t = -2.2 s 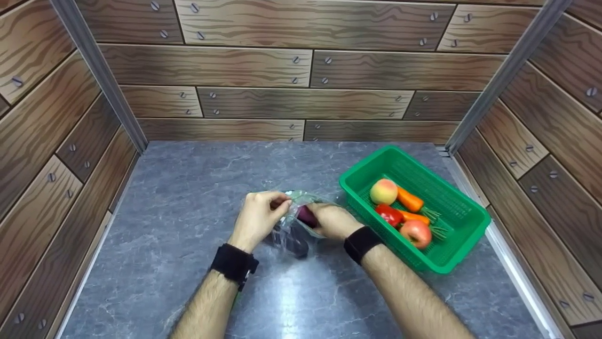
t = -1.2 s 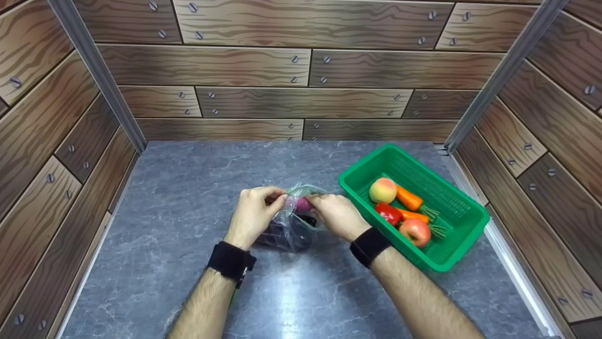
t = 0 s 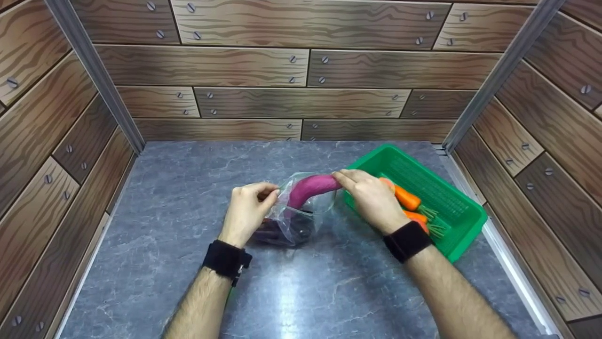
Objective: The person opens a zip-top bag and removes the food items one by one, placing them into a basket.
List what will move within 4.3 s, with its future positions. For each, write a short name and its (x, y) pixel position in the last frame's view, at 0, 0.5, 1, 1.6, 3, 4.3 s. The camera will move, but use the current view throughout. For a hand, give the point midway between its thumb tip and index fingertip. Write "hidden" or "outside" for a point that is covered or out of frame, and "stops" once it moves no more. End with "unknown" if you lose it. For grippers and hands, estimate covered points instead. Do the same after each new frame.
purple sweet potato: (309, 186) (323, 174) (347, 157) (372, 146) (408, 166) (407, 183)
right hand: (348, 185) (373, 174) (390, 163) (413, 158) (439, 186) (424, 186)

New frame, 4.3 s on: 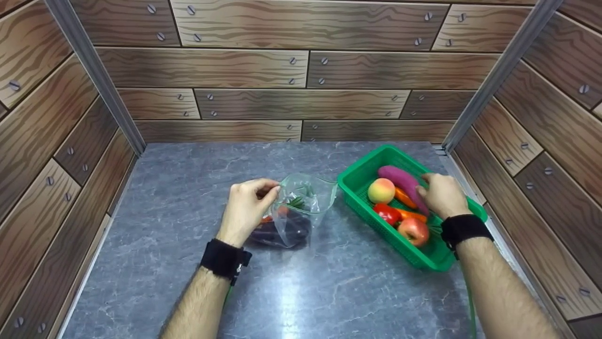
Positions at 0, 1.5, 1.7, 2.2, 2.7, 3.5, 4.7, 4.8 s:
clear zip-top bag with green print: (297, 210) (299, 210) (297, 210) (293, 213) (289, 215) (287, 217) stops
slender dark purple eggplant: (283, 227) (283, 227) (283, 227) (283, 227) (283, 227) (295, 221) stops
left hand: (290, 191) (291, 192) (291, 192) (291, 193) (290, 195) (289, 199) (288, 205) (288, 205)
right hand: (424, 186) (344, 181) (335, 187) (317, 201) (308, 210) (308, 222) stops

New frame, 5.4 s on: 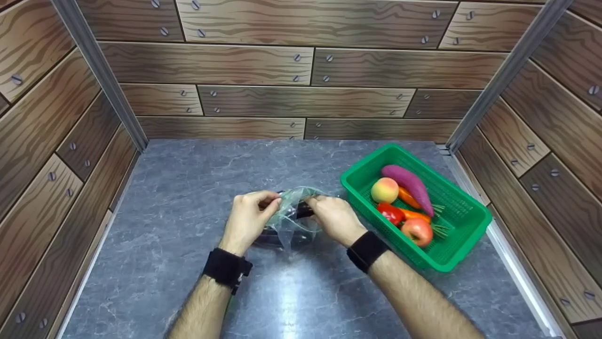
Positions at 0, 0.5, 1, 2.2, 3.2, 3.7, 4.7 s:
slender dark purple eggplant: (301, 212) (307, 208) (320, 200) (365, 174) (386, 185) (384, 194) (382, 196)
right hand: (316, 215) (329, 210) (347, 201) (393, 180) (412, 193) (406, 199) (400, 196)

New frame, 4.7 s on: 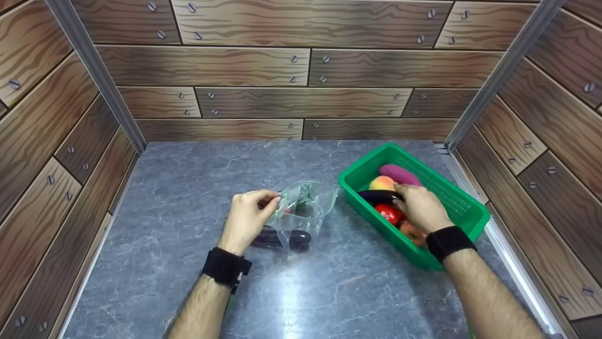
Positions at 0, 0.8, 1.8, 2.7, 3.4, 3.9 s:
clear zip-top bag with green print: (298, 212) (299, 213) (292, 219) (287, 218) stops
long dark purple eggplant: (277, 239) (277, 239) (277, 239) (277, 239) (293, 240) (296, 238)
left hand: (290, 202) (290, 202) (291, 212) (291, 221) (290, 227) (291, 230)
right hand: (398, 196) (365, 186) (320, 209) (312, 231) (311, 244) (311, 245)

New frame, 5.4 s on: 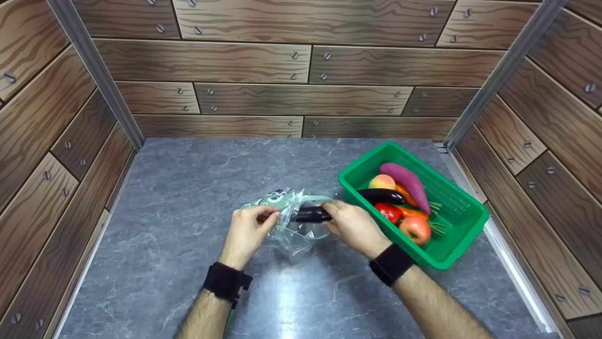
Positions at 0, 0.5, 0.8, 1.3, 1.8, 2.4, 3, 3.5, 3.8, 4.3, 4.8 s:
clear zip-top bag with green print: (291, 220) (293, 215) (293, 213) (297, 210) stops
long dark purple eggplant: (307, 216) (315, 204) (324, 199) (345, 191) (366, 185) (390, 187) (401, 200) (407, 213) (406, 215) (406, 228) (406, 228)
left hand: (288, 216) (288, 210) (286, 206) stops
right hand: (330, 219) (345, 207) (354, 202) (375, 196) (393, 191) (419, 196) (433, 211) (433, 221) (430, 224) (423, 218) (407, 208)

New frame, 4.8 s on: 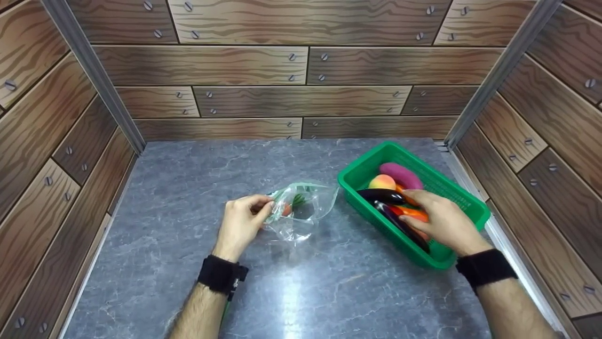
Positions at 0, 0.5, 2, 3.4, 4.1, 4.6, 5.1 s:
clear zip-top bag with green print: (298, 212) (299, 213) (293, 213) (287, 216) stops
right hand: (407, 208) (380, 201) (313, 210) (309, 218) stops

